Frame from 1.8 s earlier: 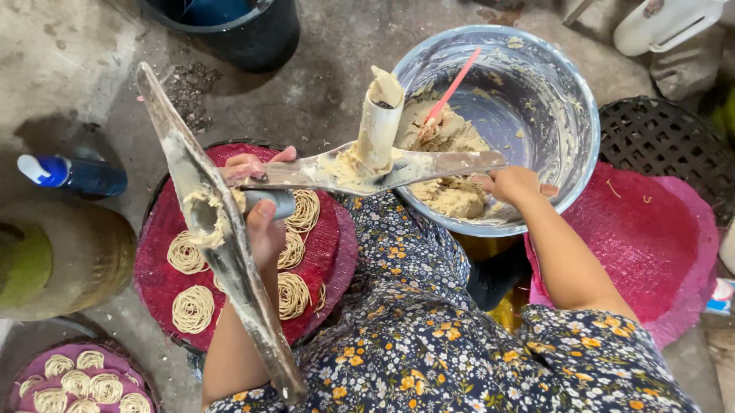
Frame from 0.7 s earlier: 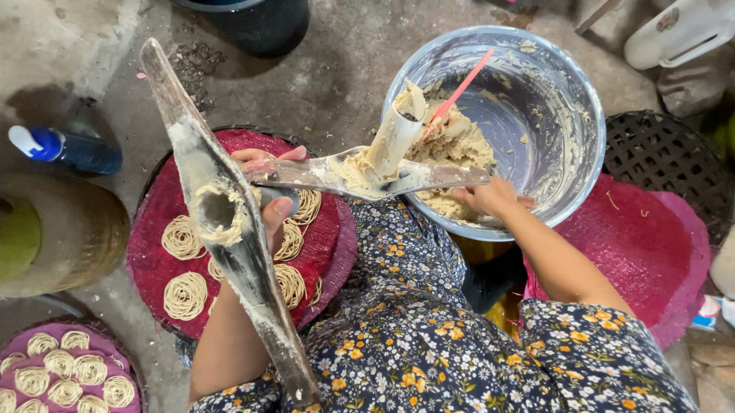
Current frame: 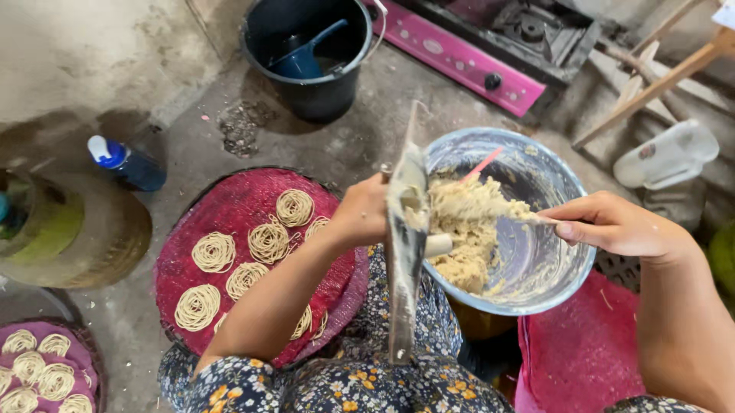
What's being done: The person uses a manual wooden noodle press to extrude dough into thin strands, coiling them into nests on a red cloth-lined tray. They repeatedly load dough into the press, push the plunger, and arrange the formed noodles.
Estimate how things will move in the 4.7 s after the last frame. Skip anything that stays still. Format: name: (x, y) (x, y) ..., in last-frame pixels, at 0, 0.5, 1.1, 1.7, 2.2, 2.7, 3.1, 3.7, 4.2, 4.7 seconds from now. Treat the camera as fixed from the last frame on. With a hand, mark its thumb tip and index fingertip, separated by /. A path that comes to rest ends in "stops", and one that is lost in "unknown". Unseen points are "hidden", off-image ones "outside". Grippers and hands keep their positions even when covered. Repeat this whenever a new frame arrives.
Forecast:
wooden noodle press half with metal barrel: (408, 218) (403, 213) (414, 221) (372, 197) (389, 212) (394, 200) (379, 197) (353, 186) (243, 184) (179, 196)
wooden noodle press plunger: (434, 244) (433, 250) (390, 268) (409, 235) (417, 245) (423, 229) (416, 224) (398, 225) (351, 264) (300, 281)
wooden dough spatula: (528, 216) (521, 213) (526, 197) (515, 181) (484, 197) (422, 203) (432, 210) (422, 247) (484, 203) (416, 241)
left hand: (410, 219)/(406, 195) (405, 210)/(400, 193) (408, 220)/(401, 197) (374, 198)/(369, 182) (392, 207)/(385, 189) (391, 194)/(383, 179) (373, 190)/(366, 177) (352, 188)/(350, 178) (294, 208)/(308, 178) (201, 219)/(215, 194)
right hand: (553, 230)/(530, 221) (466, 222)/(438, 211) (459, 221)/(453, 207) (507, 201)/(512, 175) (427, 222)/(403, 202) (426, 218)/(427, 206) (435, 219)/(443, 208) (434, 251)/(436, 234) (486, 220)/(489, 205) (419, 256)/(417, 242)

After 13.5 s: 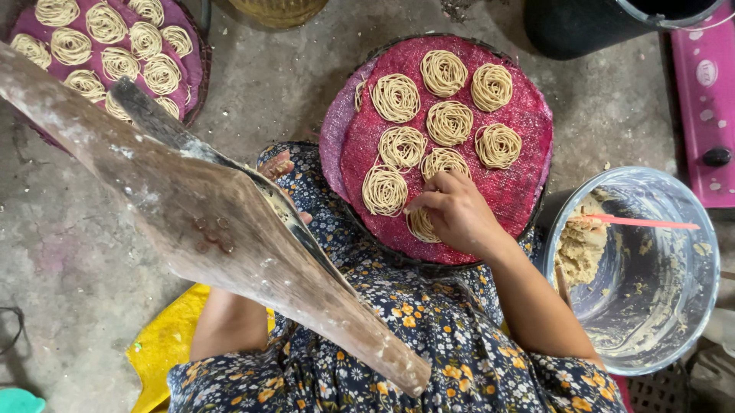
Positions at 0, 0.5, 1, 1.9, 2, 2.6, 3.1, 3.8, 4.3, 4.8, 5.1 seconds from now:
wooden noodle press half with metal barrel: hidden hidden (450, 177) (569, 216) (557, 201) (559, 203) (556, 213) (548, 203) (580, 215) (516, 237) (514, 244)
wooden noodle press plunger: hidden hidden (517, 176) (657, 221) (628, 206) (622, 217) (616, 232) (592, 233) (634, 233) (563, 243) (558, 254)
right hand: (431, 210)/(412, 206) (550, 210)/(551, 201) (590, 300)/(570, 237) (670, 321)/(578, 259) (643, 298)/(570, 242) (629, 325)/(590, 268) (609, 339)/(584, 294) (586, 324)/(576, 288) (606, 329)/(586, 285) (581, 322)/(536, 288) (570, 332)/(544, 309)

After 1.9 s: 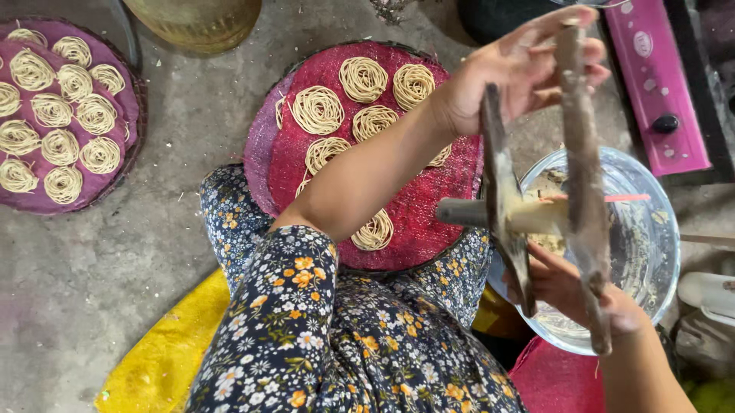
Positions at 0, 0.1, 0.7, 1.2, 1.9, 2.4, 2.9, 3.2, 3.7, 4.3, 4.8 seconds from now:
wooden noodle press half with metal barrel: (501, 206) (488, 192) (484, 195) (481, 206) (491, 194) (523, 202) (450, 235) (452, 242) (449, 237) (452, 256) (468, 235)
wooden noodle press plunger: (583, 201) (555, 188) (545, 201) (540, 218) (537, 219) (577, 214) (496, 235) (496, 247) (497, 250) (494, 274) (514, 257)
left hand: (532, 60)/(579, 24) (492, 7)/(536, 16) outside/(498, 30) outside/(491, 50) (464, 182)/(462, 189) (451, 170)/(456, 128) (398, 39)/(441, 90) (387, 54)/(420, 107) (381, 46)/(417, 108) (430, 124)/(478, 161) (438, 236)/(423, 244)
right hand: (614, 303)/(527, 247) (585, 283)/(517, 231) (577, 313)/(540, 256) (563, 329)/(540, 283) (540, 315)/(530, 278) (560, 318)/(541, 273) (530, 315)/(491, 283) (525, 326)/(504, 303) (532, 346)/(526, 325) (527, 364)/(510, 335) (529, 347)/(517, 327)

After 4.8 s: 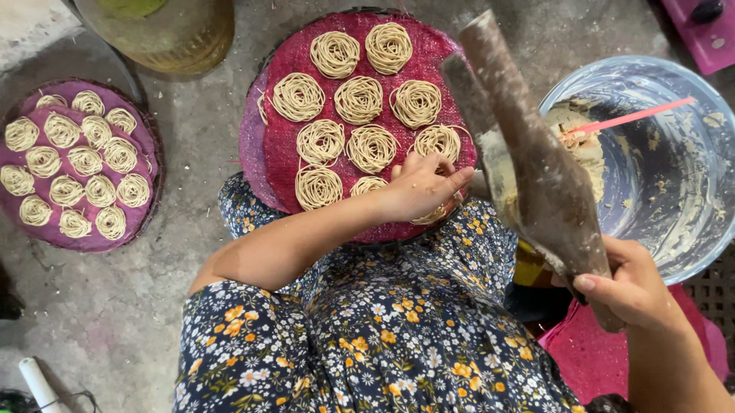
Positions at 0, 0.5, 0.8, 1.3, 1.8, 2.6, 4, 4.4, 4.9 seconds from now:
wooden noodle press half with metal barrel: (496, 178) (525, 152) (386, 178) (190, 214) (202, 215) (394, 127) hidden hidden hidden
wooden noodle press plunger: (551, 189) (584, 148) (357, 146) (144, 232) (151, 232) (440, 110) hidden hidden hidden
red cloth-lined tray of noodle nests: (361, 126) (361, 126) (361, 126) (359, 130) (357, 124) (360, 126) (391, 93) (235, 74) (65, 274)
left hand: (463, 185)/(450, 199) (426, 197)/(429, 133) (358, 137)/(362, 121) (206, 190)/(230, 214) (217, 180)/(211, 219) (413, 156)/(395, 119) (294, 138)/(300, 124) (170, 205)/(176, 180) (109, 347)/(104, 334)
right hand: (584, 280)/(569, 263) (592, 258)/(570, 236) (474, 229)/(448, 171) (466, 146)/(472, 134) (466, 146)/(468, 141) (488, 243)/(451, 190) (489, 94)/(507, 86) (488, 87)/(508, 78) (488, 86)/(500, 74)

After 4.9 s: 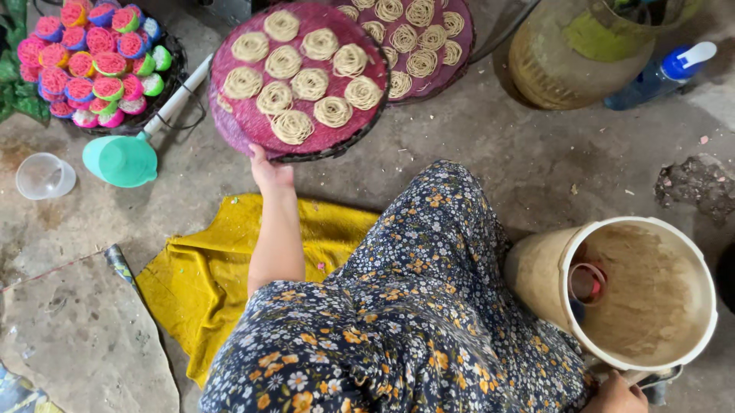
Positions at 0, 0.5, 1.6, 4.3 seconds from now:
red cloth-lined tray of noodle nests: (299, 80) (285, 118) (303, 148) hidden
left hand: (246, 134)/(251, 123) (245, 165)/(257, 153) (372, 125)/(372, 123) (582, 178)/(566, 181)
right hand: (612, 362)/(627, 368) (618, 360)/(641, 377) (622, 370)/(639, 383) outside

